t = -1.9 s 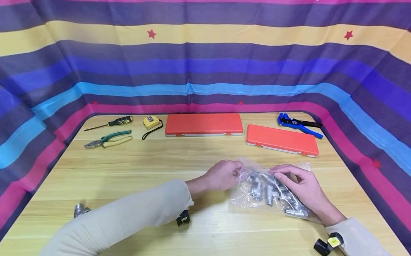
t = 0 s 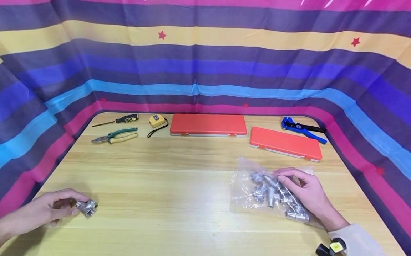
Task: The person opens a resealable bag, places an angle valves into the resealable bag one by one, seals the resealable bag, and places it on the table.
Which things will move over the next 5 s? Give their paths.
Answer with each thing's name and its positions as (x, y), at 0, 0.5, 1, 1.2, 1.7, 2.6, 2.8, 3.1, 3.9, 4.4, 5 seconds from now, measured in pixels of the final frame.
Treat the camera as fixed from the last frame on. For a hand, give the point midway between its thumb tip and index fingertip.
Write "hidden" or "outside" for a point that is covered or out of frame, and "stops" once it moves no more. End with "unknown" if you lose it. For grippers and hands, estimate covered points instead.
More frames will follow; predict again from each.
clear resealable plastic bag: (270, 191) (270, 191) (270, 190) (271, 191) (273, 190) (274, 190) (273, 186) (269, 179) (234, 163) (230, 171) (227, 174)
silver angle valve: (87, 208) (132, 180) (217, 178) (239, 184) (258, 190) hidden hidden hidden hidden hidden hidden
left hand: (78, 207) (123, 183) (210, 181) (232, 189) (250, 191) (240, 210) (238, 200) (233, 180) (210, 145) (205, 144) (197, 149)
right hand: (279, 179) (278, 179) (279, 178) (279, 178) (278, 178) (248, 165) (252, 159) (265, 145) (269, 143) (270, 148) (270, 151)

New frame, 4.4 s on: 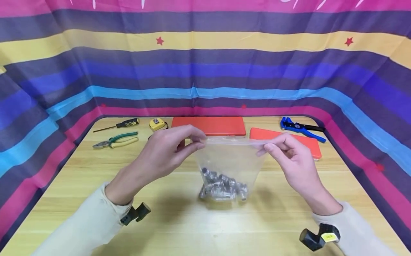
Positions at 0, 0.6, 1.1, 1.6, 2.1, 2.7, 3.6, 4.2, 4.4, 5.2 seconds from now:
clear resealable plastic bag: (229, 171) (226, 173) (226, 175) (225, 176) (225, 176) (224, 177) (221, 180) (218, 181) (219, 180) (224, 180)
left hand: (204, 144) (195, 149) (197, 152) (201, 154) (207, 155) (201, 155) (202, 158) (201, 160) (200, 159) (202, 155)
right hand: (267, 147) (268, 150) (269, 151) (265, 154) (263, 158) (264, 156) (215, 158) (213, 162) (221, 163) (251, 161)

